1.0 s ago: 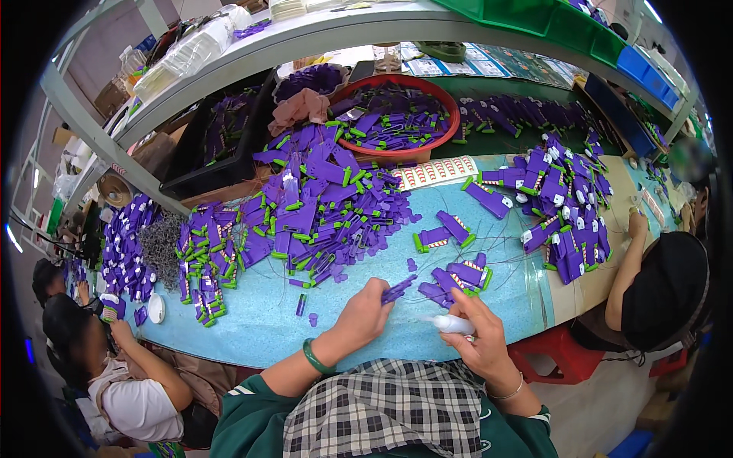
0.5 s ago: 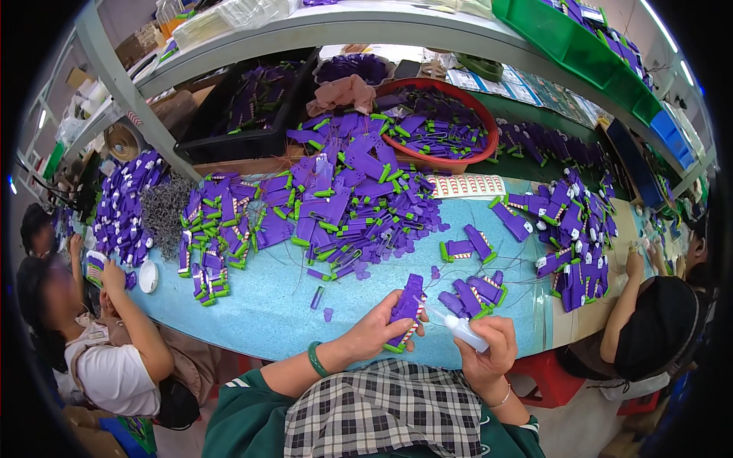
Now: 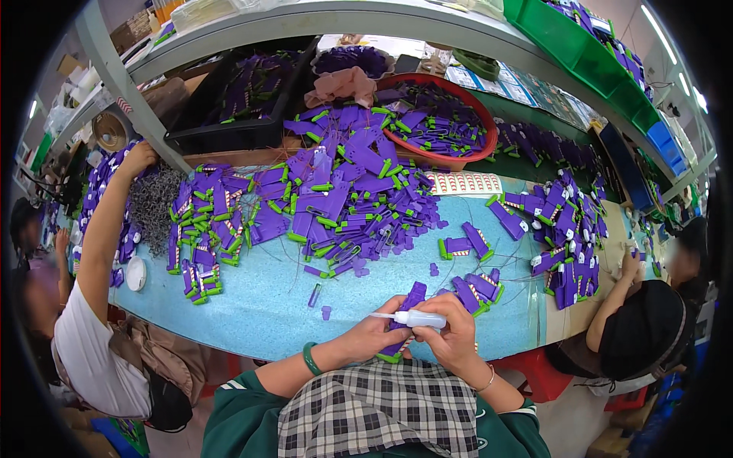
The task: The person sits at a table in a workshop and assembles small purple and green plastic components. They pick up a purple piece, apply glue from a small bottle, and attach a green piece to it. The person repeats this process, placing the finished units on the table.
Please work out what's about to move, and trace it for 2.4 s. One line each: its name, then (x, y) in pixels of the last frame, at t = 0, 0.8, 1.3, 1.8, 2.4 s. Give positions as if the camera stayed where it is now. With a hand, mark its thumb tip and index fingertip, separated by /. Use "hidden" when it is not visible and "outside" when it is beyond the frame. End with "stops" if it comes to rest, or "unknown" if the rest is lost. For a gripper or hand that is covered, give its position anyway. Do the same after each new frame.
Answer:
small white glue bottle: (421, 319) (428, 316) (456, 335) stops
right hand: (412, 328)/(421, 309) (417, 325)/(427, 306) (446, 338)/(461, 327) (443, 334)/(456, 322) (443, 338)/(457, 328)

